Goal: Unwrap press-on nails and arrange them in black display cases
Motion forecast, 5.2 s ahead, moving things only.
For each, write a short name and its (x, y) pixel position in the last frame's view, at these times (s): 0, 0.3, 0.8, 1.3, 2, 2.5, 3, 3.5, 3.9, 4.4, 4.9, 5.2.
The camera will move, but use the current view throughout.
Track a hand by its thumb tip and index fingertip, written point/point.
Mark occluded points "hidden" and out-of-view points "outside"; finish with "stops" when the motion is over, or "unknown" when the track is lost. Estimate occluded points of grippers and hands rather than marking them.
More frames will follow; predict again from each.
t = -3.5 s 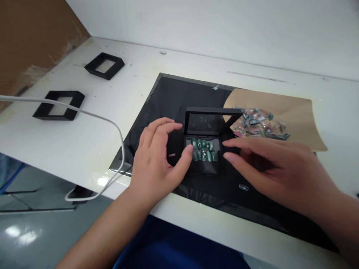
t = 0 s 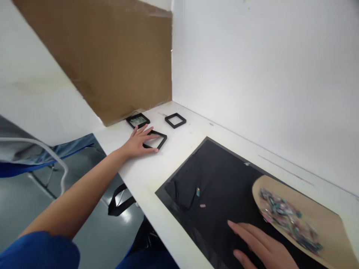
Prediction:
black hinged display case: (154, 140) (179, 164) outside (267, 255) (270, 248) (259, 250) (272, 254) (290, 268) (274, 268) outside outside outside
left hand: (156, 147)/(157, 136) (176, 174)/(179, 160) outside/(326, 223) outside/(274, 221) (246, 257)/(262, 208) (221, 253)/(249, 220) (234, 242)/(269, 236) (265, 268)/(277, 247) outside/(276, 244) outside/(291, 237) outside/(299, 253) outside/(299, 247)
right hand: (241, 243)/(230, 222) (239, 249)/(227, 224) outside outside/(271, 202) outside/(272, 208) outside/(258, 208) outside/(264, 206) outside/(271, 228) outside/(266, 208) outside/(252, 209) outside/(253, 215) outside/(255, 217)

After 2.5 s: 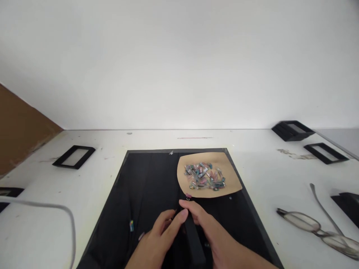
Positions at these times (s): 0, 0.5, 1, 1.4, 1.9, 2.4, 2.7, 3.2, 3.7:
black hinged display case: (191, 239) (192, 242) (199, 247) (189, 263) outside outside outside outside outside
left hand: (180, 262)/(184, 211) (174, 255)/(186, 227) (187, 267)/(194, 229) outside/(189, 232) outside/(190, 221) outside/(198, 229) outside/(193, 227) unknown
right hand: outside/(179, 201) outside/(183, 195) outside/(191, 211) outside/(185, 195) outside/(175, 206) outside/(177, 213) outside/(178, 214) outside/(180, 211) outside/(195, 260)

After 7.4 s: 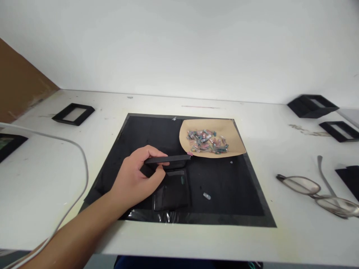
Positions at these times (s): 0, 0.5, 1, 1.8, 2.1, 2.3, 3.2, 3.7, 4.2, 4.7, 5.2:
black hinged display case: (171, 182) (171, 179) (171, 168) stops
left hand: (160, 164)/(164, 159) (162, 160)/(161, 139) (178, 218)/(193, 219) (182, 214)/(194, 215) (181, 209)/(193, 207) (182, 206)/(193, 205) (180, 201)/(192, 201) (179, 204)/(193, 202) (181, 202)/(193, 201) stops

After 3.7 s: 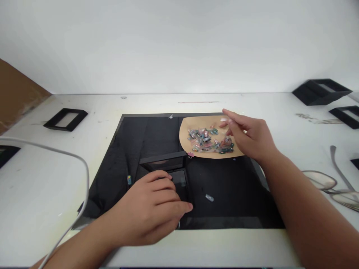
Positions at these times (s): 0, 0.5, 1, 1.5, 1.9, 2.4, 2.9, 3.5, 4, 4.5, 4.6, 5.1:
right hand: (229, 122)/(221, 110) (220, 132)/(211, 125) (217, 138)/(208, 133) (217, 141)/(213, 139) (221, 143)/(217, 141) (226, 143)/(220, 144) (227, 144)/(224, 147) (217, 140)/(213, 140) (218, 140)/(213, 145) (218, 144)/(213, 146) (220, 142)/(213, 141) (223, 138)/(213, 138)

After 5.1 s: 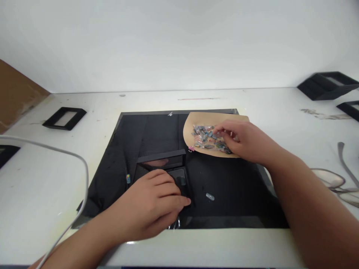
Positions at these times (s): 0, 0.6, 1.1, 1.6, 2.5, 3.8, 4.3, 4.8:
pink glitter press-on nail: hidden (208, 130) (178, 165) (172, 187) (177, 199) (180, 203) (180, 203) (186, 213)
pink glitter press-on nail: hidden hidden hidden hidden hidden (225, 132) (227, 127) (241, 133)
left hand: (180, 205)/(193, 203) (180, 206)/(192, 203) (172, 191)/(182, 185) (166, 189)/(169, 188) (173, 206)/(186, 204) (172, 207)/(183, 213) (172, 208)/(184, 213) (179, 215)/(186, 224)
right hand: (224, 135)/(214, 135) (216, 136)/(206, 133) (190, 166)/(178, 168) (179, 194)/(171, 203) (221, 127)/(223, 134) (229, 126)/(225, 128) (227, 126)/(227, 128) (233, 126)/(237, 128)

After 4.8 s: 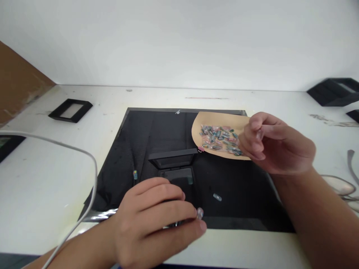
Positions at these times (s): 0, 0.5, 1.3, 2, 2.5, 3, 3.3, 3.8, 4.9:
pink glitter press-on nail: (200, 213) (199, 210) (180, 182) (172, 180) stops
pink glitter press-on nail: (260, 135) (249, 136) (224, 157) (191, 196) (194, 200) (185, 203) (185, 195) (182, 182) hidden
left hand: (192, 214)/(199, 224) (193, 210)/(196, 216) (176, 190)/(178, 184) (182, 199)/(181, 185) (186, 201)/(187, 196) (165, 222)/(179, 211) (164, 215)/(180, 207) (184, 226)/(178, 227) (189, 245)/(171, 235)
right hand: (252, 128)/(255, 129) (248, 134)/(254, 131) (223, 151)/(224, 153) (193, 188)/(196, 191) (192, 194)/(196, 196) (192, 218)/(184, 200) (183, 207)/(179, 197) (185, 181)/(182, 183) (181, 180)/(182, 180)

